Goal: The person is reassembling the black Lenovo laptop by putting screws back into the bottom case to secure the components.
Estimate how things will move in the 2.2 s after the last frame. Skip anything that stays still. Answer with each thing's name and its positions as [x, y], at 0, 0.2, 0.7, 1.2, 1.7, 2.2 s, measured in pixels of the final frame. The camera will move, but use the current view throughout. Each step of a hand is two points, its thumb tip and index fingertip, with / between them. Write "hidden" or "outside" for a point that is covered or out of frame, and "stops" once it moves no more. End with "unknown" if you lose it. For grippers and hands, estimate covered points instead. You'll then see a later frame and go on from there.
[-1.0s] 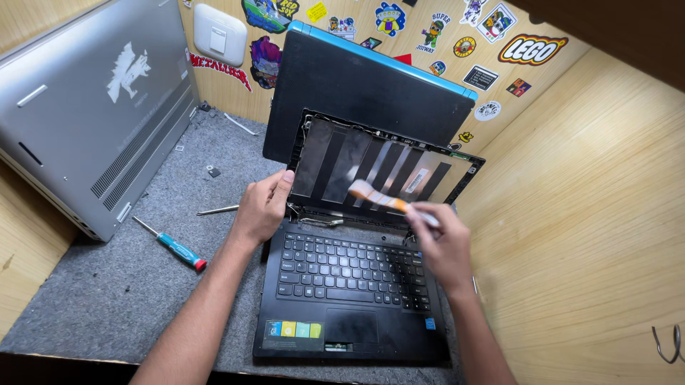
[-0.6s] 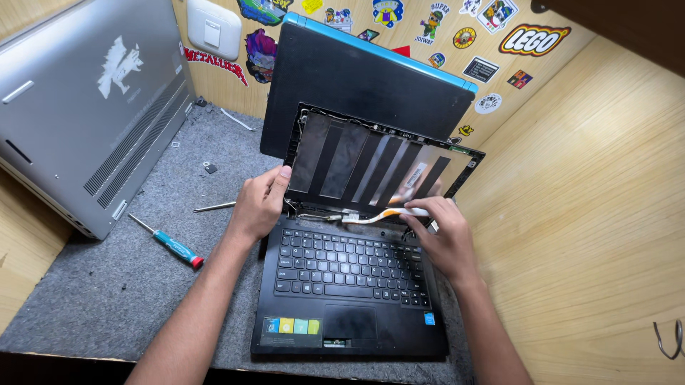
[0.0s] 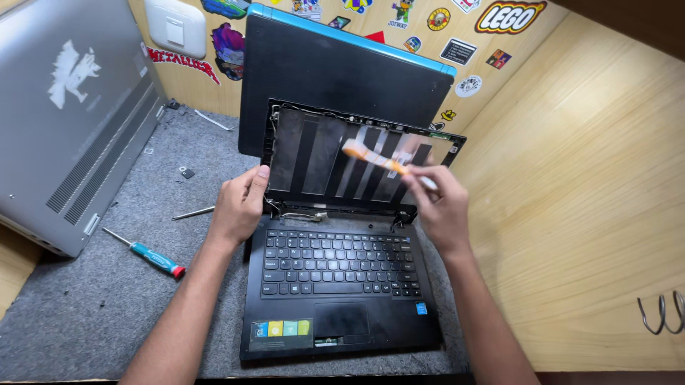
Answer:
orange and white toothbrush: [393, 166] [383, 201] [383, 208] [414, 181] [400, 207] [430, 190]
right hand: [400, 182]/[404, 176] [397, 199]/[401, 190] [401, 208]/[400, 201] [427, 194]/[429, 185] [414, 214]/[416, 204] [429, 212]/[437, 211]

